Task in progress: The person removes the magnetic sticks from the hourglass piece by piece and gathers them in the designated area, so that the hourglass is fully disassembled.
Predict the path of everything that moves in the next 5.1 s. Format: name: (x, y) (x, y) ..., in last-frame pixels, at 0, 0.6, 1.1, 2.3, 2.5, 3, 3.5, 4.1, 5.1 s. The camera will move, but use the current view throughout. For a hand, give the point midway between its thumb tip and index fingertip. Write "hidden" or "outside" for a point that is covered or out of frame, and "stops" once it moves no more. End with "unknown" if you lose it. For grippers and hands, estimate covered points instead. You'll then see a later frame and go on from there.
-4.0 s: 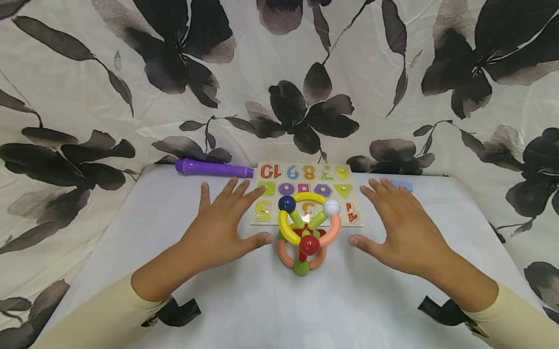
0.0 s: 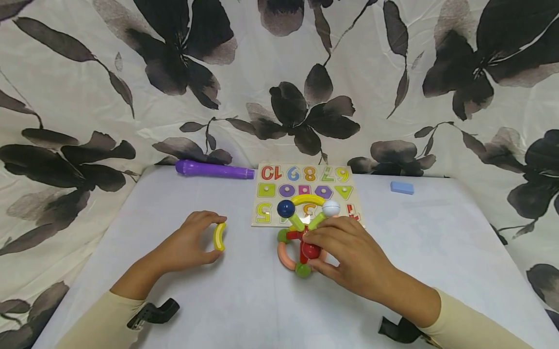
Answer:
yellow curved magnetic stick: (218, 237) (194, 238) stops
red magnetic ball: (311, 249) (310, 249) (311, 249) (312, 250) (315, 251) (325, 247) (335, 237) (338, 229) (338, 215)
lime green straight magnetic stick: hidden hidden hidden hidden (306, 237) (312, 237) (318, 234) (319, 231) (321, 225)
pink curved magnetic stick: hidden hidden hidden hidden hidden (334, 211) (332, 207) (328, 204) (320, 198)
left hand: (216, 235) (193, 238) (191, 238) (283, 210) (282, 211) (277, 215) (274, 222) (272, 232) (276, 242)
right hand: (298, 253) (299, 253) (299, 253) (299, 252) (301, 253) (313, 249) (326, 240) (333, 230) (333, 216)

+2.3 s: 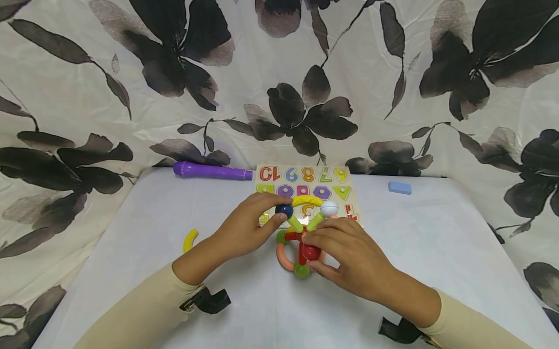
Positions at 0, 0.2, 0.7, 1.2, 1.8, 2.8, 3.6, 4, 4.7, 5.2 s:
red magnetic ball: (311, 251) (314, 252) (324, 248) (334, 238) (337, 230) (336, 216) (337, 217) stops
lime green straight magnetic stick: hidden (305, 238) (311, 238) (316, 235) (318, 232) (319, 226) stops
pink curved magnetic stick: hidden hidden (333, 212) (330, 208) (326, 205) (318, 199) (322, 202) stops
left hand: (282, 211) (281, 212) (276, 216) (272, 223) (271, 234) (275, 244) (296, 204) (297, 206) (299, 211) (299, 212)
right hand: (297, 254) (300, 254) (312, 249) (325, 241) (331, 231) (332, 217) (324, 217) stops

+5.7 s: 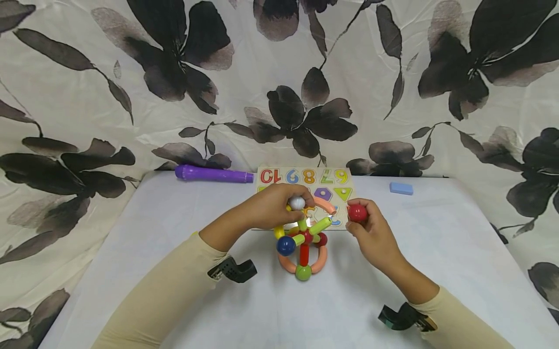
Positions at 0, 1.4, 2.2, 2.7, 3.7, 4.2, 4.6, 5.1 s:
red magnetic ball: (357, 213) (379, 190) (376, 192) stops
pink curved magnetic stick: (323, 204) (323, 204) (323, 204) (323, 204) (323, 204) (323, 204) (313, 206) (308, 205)
left hand: (299, 214) (300, 203) (298, 202) stops
right hand: (339, 212) (369, 190) (366, 191) (369, 188) (316, 231) stops

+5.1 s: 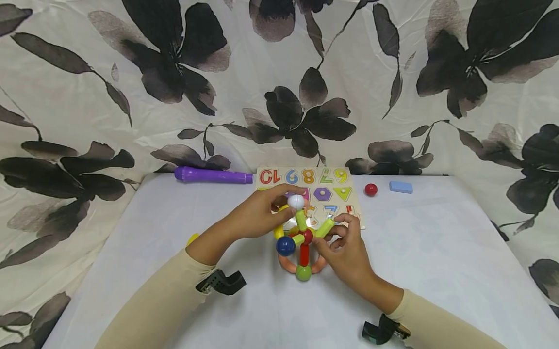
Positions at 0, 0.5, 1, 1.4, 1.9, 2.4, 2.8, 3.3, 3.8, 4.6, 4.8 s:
lime green straight magnetic stick: (325, 228) (352, 218) (377, 216) (389, 237) (396, 250) stops
right hand: (316, 230) (340, 218) (365, 218) (376, 237) (383, 249) (372, 236) (325, 234) (279, 250) (274, 250) (286, 249) (291, 248)

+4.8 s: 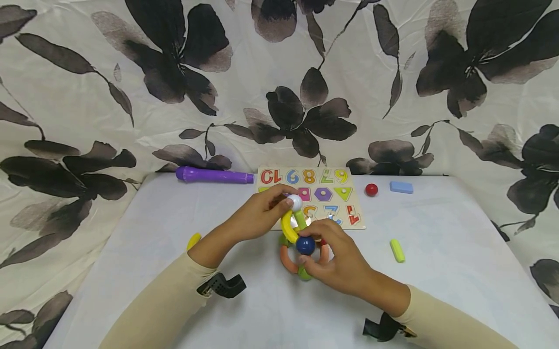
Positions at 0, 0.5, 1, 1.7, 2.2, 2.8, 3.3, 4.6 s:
pink curved magnetic stick: hidden hidden hidden hidden hidden (283, 237) (283, 236) (249, 250)
left hand: (288, 198) (283, 201) (279, 207) (276, 217) (276, 222) (278, 225) (278, 223) (245, 252)
right hand: (292, 247) (304, 237) (313, 230) (323, 222) stops

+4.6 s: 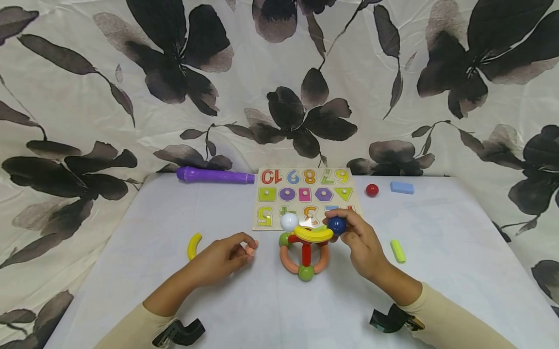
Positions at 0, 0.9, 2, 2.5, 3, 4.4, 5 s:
pink curved magnetic stick: (250, 250) (244, 253) (227, 250) (209, 248) (201, 248) stops
left hand: (246, 252) (239, 259) (224, 250) (206, 248) (199, 248) (283, 228) (285, 217)

